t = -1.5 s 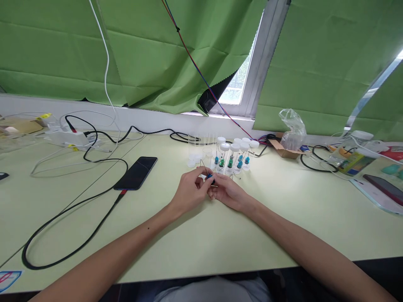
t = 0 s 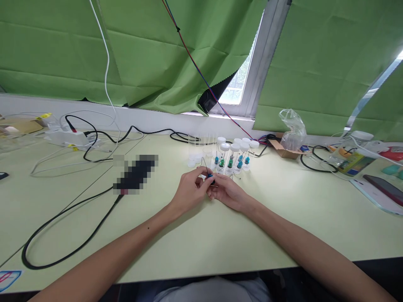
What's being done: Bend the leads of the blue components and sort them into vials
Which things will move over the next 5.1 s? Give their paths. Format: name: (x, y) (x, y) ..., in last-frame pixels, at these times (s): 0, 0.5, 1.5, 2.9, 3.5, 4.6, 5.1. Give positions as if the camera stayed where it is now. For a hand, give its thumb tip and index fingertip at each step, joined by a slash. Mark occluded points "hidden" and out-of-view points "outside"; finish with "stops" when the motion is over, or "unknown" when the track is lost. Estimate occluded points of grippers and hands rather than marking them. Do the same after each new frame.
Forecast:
blue and black component with wire leads: (210, 176) (208, 176) (210, 175) (207, 174) (209, 172) (197, 176) (202, 179)
left hand: (214, 178)/(214, 178) (211, 171)/(208, 172) (212, 170)/(209, 172) (209, 169)/(205, 176) (209, 166)/(206, 174) (195, 155)/(197, 169) (201, 161)/(204, 167)
right hand: (212, 175)/(210, 181) (212, 175)/(208, 176) (213, 174)/(211, 174) (212, 177)/(210, 175) (212, 176)/(211, 175) (210, 178)/(205, 167) (205, 181)/(201, 165)

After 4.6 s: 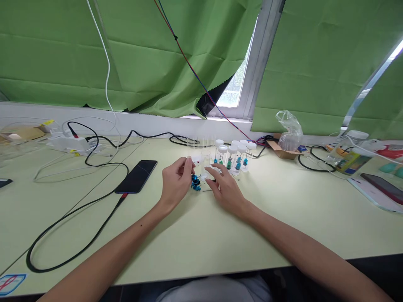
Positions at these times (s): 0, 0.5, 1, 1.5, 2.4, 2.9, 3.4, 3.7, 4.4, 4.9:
blue and black component with wire leads: (195, 179) (200, 181) (196, 172) (190, 162) (198, 170) (206, 170) (209, 170) stops
left hand: (192, 158)/(195, 171) (199, 163)/(202, 169) (185, 155)/(190, 159) (171, 152)/(177, 159) (184, 155)/(187, 164) (193, 156)/(195, 167) (197, 163)/(196, 170) (197, 164)/(196, 170) (199, 165)/(197, 171) (198, 166)/(196, 174)
right hand: (209, 180)/(203, 169) (204, 183)/(199, 167) (206, 179)/(201, 173) (212, 179)/(207, 178) (216, 180)/(210, 183) (218, 179)/(211, 180) (217, 178)/(212, 177) (214, 176)/(211, 173) stops

